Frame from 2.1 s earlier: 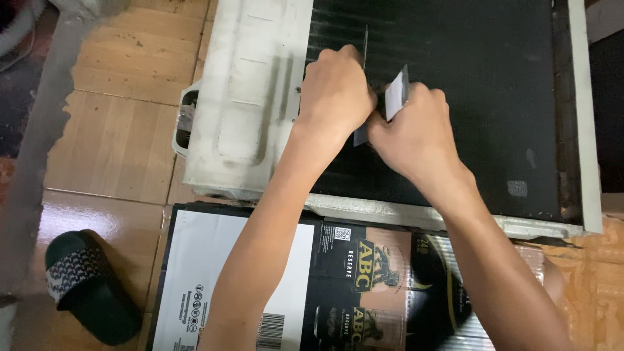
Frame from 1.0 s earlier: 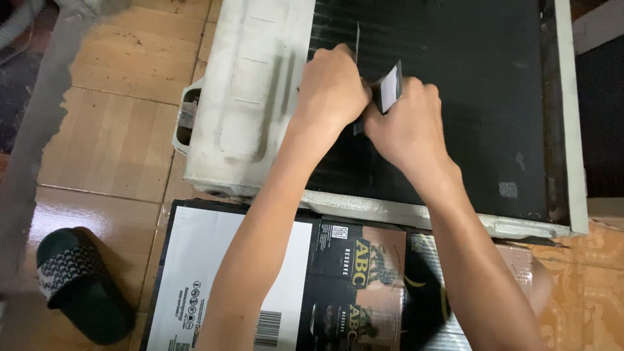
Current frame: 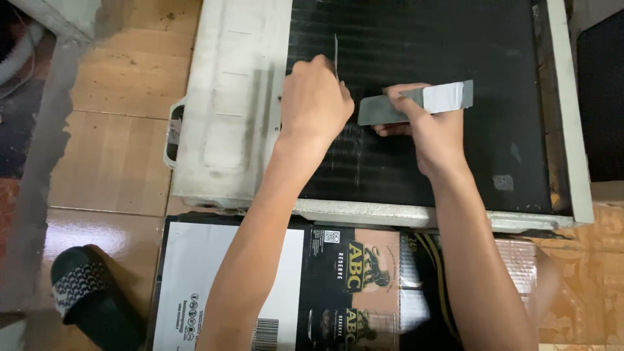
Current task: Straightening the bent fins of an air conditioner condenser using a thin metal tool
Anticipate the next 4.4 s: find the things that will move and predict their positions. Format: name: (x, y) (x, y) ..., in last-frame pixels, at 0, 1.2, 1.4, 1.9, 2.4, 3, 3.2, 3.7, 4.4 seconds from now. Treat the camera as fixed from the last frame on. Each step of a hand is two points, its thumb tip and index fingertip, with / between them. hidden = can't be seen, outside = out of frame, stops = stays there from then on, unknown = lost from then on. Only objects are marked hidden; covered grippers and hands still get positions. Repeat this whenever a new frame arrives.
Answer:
metal blade with white label: (416, 103) (364, 95) (362, 92) (374, 98) (421, 92) (395, 80) (393, 79) (364, 50) (358, 46)
right hand: (395, 98)/(387, 93) (344, 101)/(355, 106) (347, 102)/(359, 114) (355, 106)/(350, 93) (399, 90)/(396, 85) (375, 82)/(372, 70) (373, 81)/(371, 70) (350, 47)/(357, 69) (351, 52)/(353, 72)

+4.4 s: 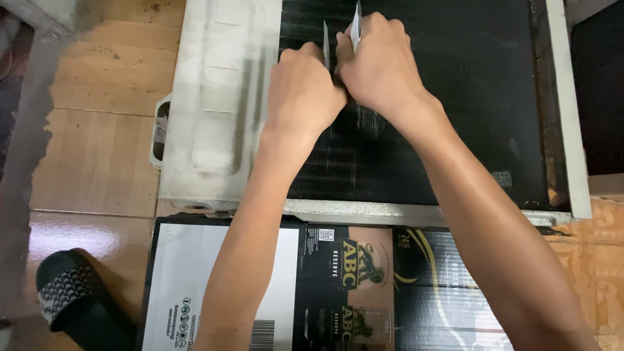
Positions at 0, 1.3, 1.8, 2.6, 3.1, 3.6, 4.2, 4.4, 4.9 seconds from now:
metal blade with white label: (355, 34) (392, 79) (385, 78) (387, 81) (388, 80) (369, 59) (381, 85) (382, 88) (416, 75)
right hand: (347, 41)/(349, 62) (367, 92)/(363, 74) (367, 90)/(361, 77) (365, 92)/(358, 79) (362, 92)/(359, 79) (352, 82)/(350, 73) (353, 89)/(349, 81) (356, 92)/(349, 81) (395, 70)/(388, 60)

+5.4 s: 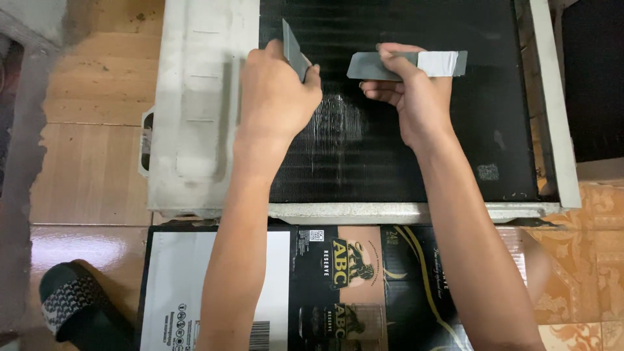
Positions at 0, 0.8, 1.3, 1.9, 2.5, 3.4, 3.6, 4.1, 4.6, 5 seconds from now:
thin gray metal blade: (293, 52) (310, 41) (316, 41) (309, 46) (309, 44) stops
metal blade with white label: (407, 65) (385, 68) (383, 66) (374, 65) (371, 63) (327, 26) (326, 23) (333, 29) (338, 38) (360, 61)
left hand: (308, 68)/(297, 67) (312, 65)/(302, 55) (312, 79)/(302, 59) (313, 78)/(301, 65) (308, 77)/(302, 65) (315, 76)/(300, 71) (312, 85)/(299, 72) (315, 84)/(300, 67) (308, 82)/(299, 64) (309, 77)/(299, 64)
right hand: (389, 57)/(380, 47) (357, 66)/(356, 56) (361, 78)/(358, 52) (351, 80)/(349, 53) (350, 77)/(347, 54) (325, 48)/(332, 57) (326, 47)/(333, 52) (330, 51)/(333, 58) (336, 64)/(329, 72) (330, 80)/(336, 72)

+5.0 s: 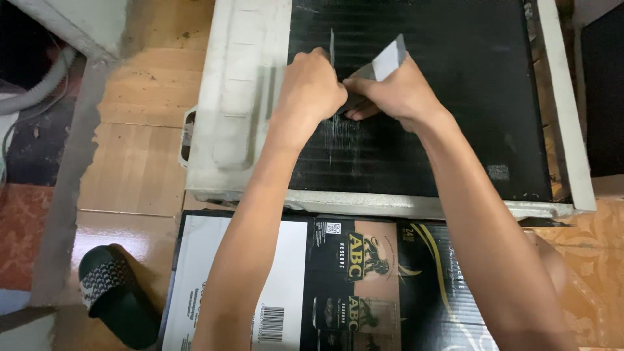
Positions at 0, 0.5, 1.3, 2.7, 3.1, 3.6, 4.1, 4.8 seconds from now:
thin gray metal blade: (332, 52) (334, 54) (334, 60) (342, 83) (342, 84) (339, 82) (340, 84) (335, 69)
metal blade with white label: (375, 68) (381, 83) (404, 112) (386, 130) (378, 121) (369, 112) (401, 128) (391, 126)
left hand: (331, 84)/(322, 73) (328, 87)/(321, 75) (330, 91)/(322, 82) (336, 104)/(331, 104) (335, 105)/(331, 105) (332, 104)/(330, 103) (336, 102)/(328, 100) (334, 91)/(327, 88)
right hand: (349, 84)/(354, 78) (360, 87)/(354, 86) (380, 107)/(374, 104) (363, 125)/(357, 127) (350, 129)/(345, 124) (348, 117)/(345, 121) (378, 120)/(374, 124) (368, 119)/(365, 119)

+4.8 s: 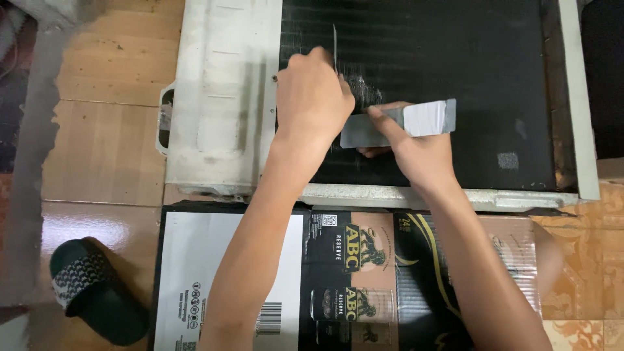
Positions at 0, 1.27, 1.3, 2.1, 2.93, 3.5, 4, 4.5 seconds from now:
metal blade with white label: (399, 124) (372, 95) (371, 94) (366, 86) (374, 94) (404, 97) (397, 101) (389, 100)
left hand: (333, 79)/(325, 74) (337, 87)/(330, 71) (338, 87)/(331, 71) (334, 79)/(322, 73) (342, 61)/(326, 87) (345, 70)/(333, 93) (343, 64)/(324, 92) (343, 67)/(328, 92)
right hand: (374, 115)/(369, 113) (355, 101)/(353, 105) (355, 101)/(354, 105) (355, 92)/(363, 110) (349, 108)/(364, 125) (374, 92)/(368, 126) (362, 100)/(362, 117) (356, 100)/(359, 120)

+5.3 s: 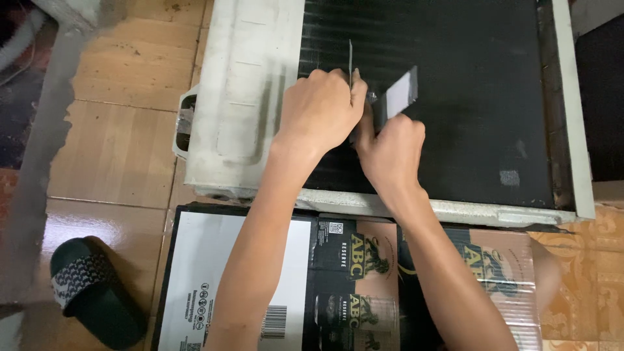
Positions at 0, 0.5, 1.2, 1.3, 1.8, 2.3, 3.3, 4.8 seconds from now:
thin gray metal blade: (351, 68) (350, 66) (350, 67) (349, 67) (348, 63) (340, 57) (349, 53) (351, 57)
metal blade with white label: (387, 103) (379, 95) (391, 95) (407, 100) (432, 105) (427, 106) (402, 113) (380, 97)
left hand: (353, 78)/(340, 102) (357, 79)/(340, 102) (352, 77)/(336, 104) (353, 77)/(335, 105) (357, 77)/(338, 109) (348, 66)/(329, 97) (353, 63)/(334, 92) (354, 66)/(335, 94)
right hand: (368, 109)/(374, 143) (361, 110)/(374, 136) (363, 95)/(358, 132) (377, 92)/(363, 125) (409, 90)/(390, 116) (401, 94)/(389, 117) (372, 114)/(374, 132) (361, 114)/(367, 120)

